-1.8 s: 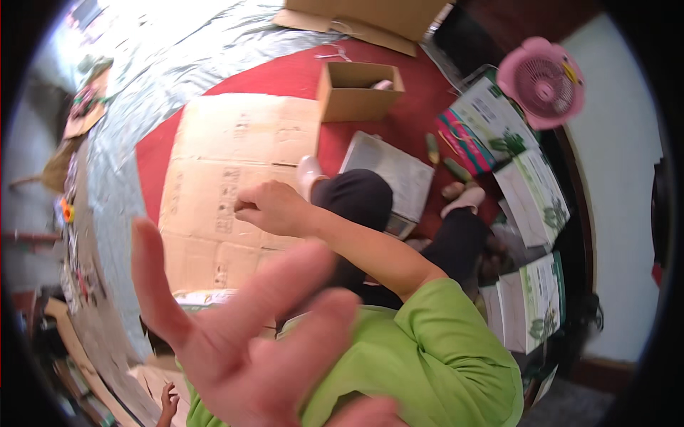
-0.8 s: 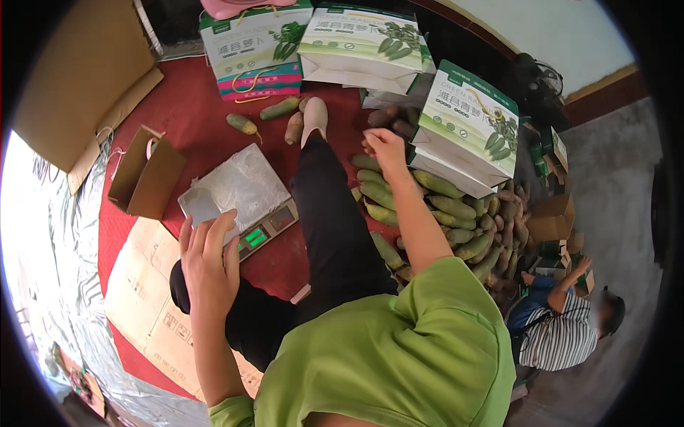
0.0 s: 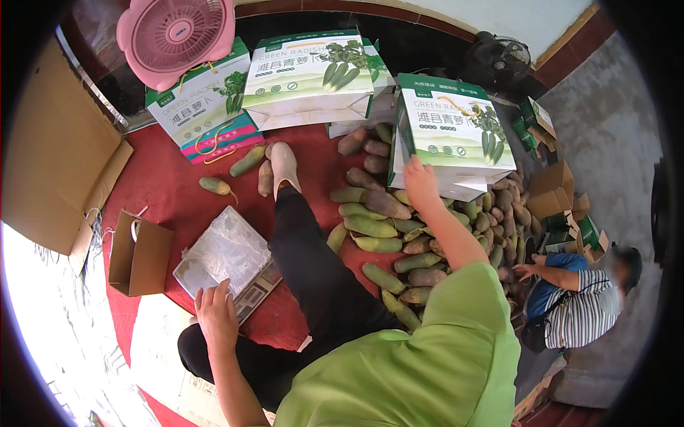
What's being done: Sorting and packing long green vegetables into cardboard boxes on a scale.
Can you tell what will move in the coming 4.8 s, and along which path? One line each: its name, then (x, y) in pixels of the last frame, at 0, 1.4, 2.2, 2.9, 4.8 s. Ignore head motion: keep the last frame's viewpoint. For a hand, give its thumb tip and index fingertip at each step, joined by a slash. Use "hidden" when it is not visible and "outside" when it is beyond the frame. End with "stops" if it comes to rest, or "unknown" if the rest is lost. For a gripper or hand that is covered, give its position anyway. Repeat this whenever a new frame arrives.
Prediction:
open cardboard box with green flaps: (454, 128) (466, 139) (522, 160) (280, 104) (223, 254)
left hand: (228, 297)/(227, 282) (225, 299)/(225, 286) (220, 302)/(220, 290) (185, 321)/(149, 307) (196, 326)/(195, 312)
right hand: (412, 181)/(410, 168) (413, 119)/(423, 106) (566, 141)/(565, 142) (456, 35)/(442, 9) (407, 266)/(414, 262)

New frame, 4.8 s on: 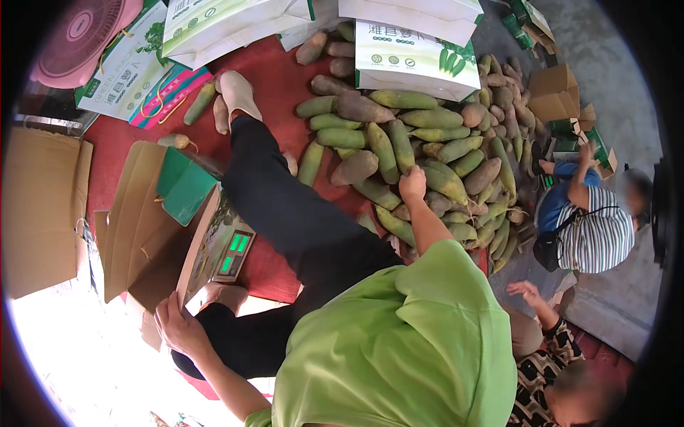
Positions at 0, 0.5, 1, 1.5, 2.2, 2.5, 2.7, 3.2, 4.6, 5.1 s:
filled white and green radish gift box: (411, 15) (411, 15) (411, 15) (411, 15) (411, 15) (411, 15) (411, 15) (411, 15) outside outside
open cardboard box with green flaps: (166, 230) (168, 228) (162, 228) (161, 233) (156, 237) (159, 235) (149, 249) (149, 263) (168, 198) (168, 198)
long green radish with thin root: (401, 144) (401, 142) (402, 151) (450, 74) (399, 19) (378, 21) (326, 24) (121, 259) hidden hidden
right hand: (400, 177)/(408, 172) (396, 165)/(413, 155) (400, 161)/(406, 160) (449, 85)/(446, 86) (404, 26)/(401, 29) (382, 32)/(380, 33) (336, 40)/(336, 36) (148, 233)/(142, 222) (460, 10)/(476, 29) (463, 4)/(476, 26)

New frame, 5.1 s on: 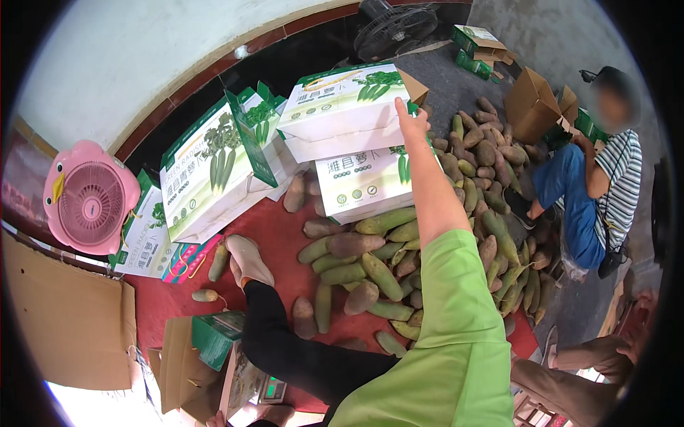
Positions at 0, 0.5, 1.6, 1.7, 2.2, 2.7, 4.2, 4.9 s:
filled white and green radish gift box: (345, 110) (344, 110) (345, 111) (347, 112) (349, 111) (347, 108) (357, 160) (356, 158)
left hand: (223, 418)/(220, 411) (223, 418)/(219, 411) (225, 419)/(220, 412) (225, 419)/(220, 411) (222, 411)/(206, 404) (284, 190)/(266, 168) (293, 236)/(288, 225) (318, 245)/(300, 231)
right hand: (394, 101)/(420, 111) (396, 103)/(420, 115) (394, 105)/(416, 117) (396, 106)/(417, 116) (406, 105)/(417, 115) (413, 115)/(416, 109) (423, 174)/(432, 160) (424, 155)/(438, 141)

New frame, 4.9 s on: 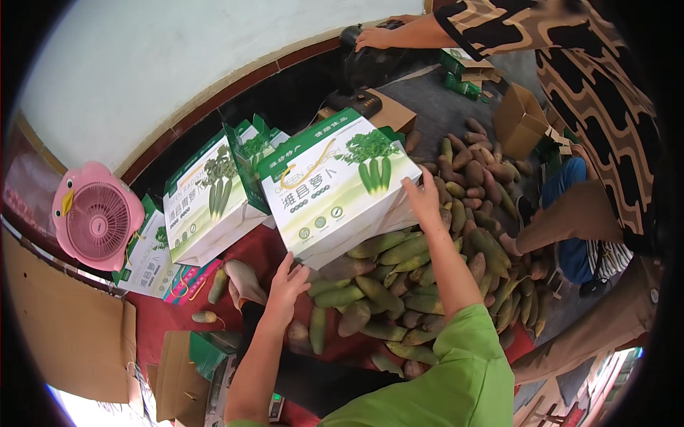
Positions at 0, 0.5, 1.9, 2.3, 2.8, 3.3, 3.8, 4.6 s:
open cardboard box with green flaps: (195, 379) (195, 379) (195, 379) (195, 379) (195, 379) (198, 384) (199, 382) (208, 384)
left hand: (304, 267)/(290, 255) (321, 279)/(302, 253) (194, 426)/(173, 419) outside outside outside outside outside
right hand: (404, 181)/(418, 166) (406, 168)/(427, 151) (412, 179)/(434, 167) (415, 235)/(432, 222) (388, 284)/(395, 269) (360, 327)/(363, 314) (366, 328)/(371, 316) (360, 338)/(363, 334)

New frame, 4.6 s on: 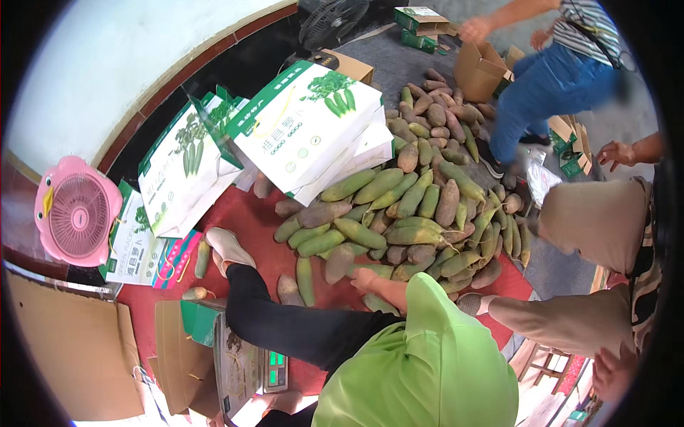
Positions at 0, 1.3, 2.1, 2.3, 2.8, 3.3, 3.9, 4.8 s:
open cardboard box with green flaps: (208, 358) (204, 364) (203, 357) (202, 360) (205, 361) (204, 361) (216, 378) (202, 362)
thick green radish: (414, 233) (422, 233) (363, 242) (349, 241) (286, 237) (119, 325) (140, 413) (223, 396)
left hand: (223, 415)/(218, 415) (217, 412)/(213, 416) (229, 418)/(223, 415) (229, 417)/(224, 415) (231, 419)/(226, 414) (234, 420)/(227, 413) (232, 416)/(227, 409) (236, 420)/(229, 411)
right hand: (349, 284)/(351, 279) (397, 241)/(395, 231) (378, 242)/(369, 229) (369, 240)/(356, 225) (322, 233)/(300, 212) (188, 280)/(146, 265) (171, 382)/(144, 381) (236, 383)/(231, 382)

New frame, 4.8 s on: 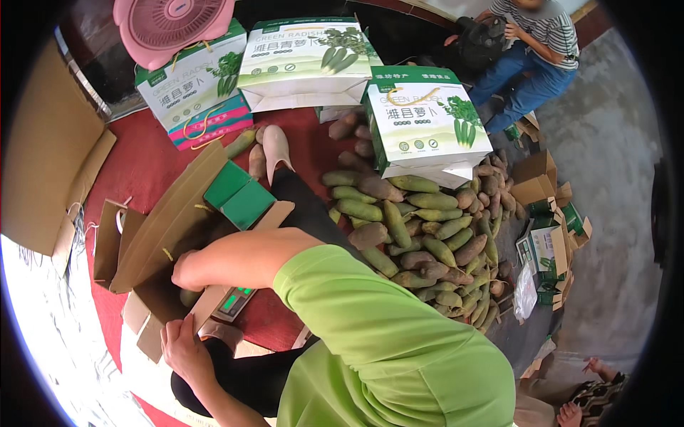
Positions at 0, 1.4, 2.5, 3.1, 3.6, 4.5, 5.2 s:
open cardboard box with green flaps: (192, 240) (197, 239) (195, 237) (191, 239) (195, 234) (196, 242) (178, 268)
tapered yellow-green radish: (397, 224) (397, 224) (393, 225) (390, 219) (394, 225) (288, 153) (170, 282)
left hand: (192, 331)/(189, 316) (187, 325)/(182, 315) (177, 326)/(175, 315) (179, 334)/(175, 321) (182, 330)/(178, 318) (190, 324)/(188, 311) (196, 322)/(194, 313)
right hand: (201, 285)/(193, 280) (367, 215)/(364, 209) (404, 256)/(407, 247) (389, 240)/(402, 227) (392, 248)/(406, 232) (327, 177)/(312, 128) (207, 272)/(183, 254)

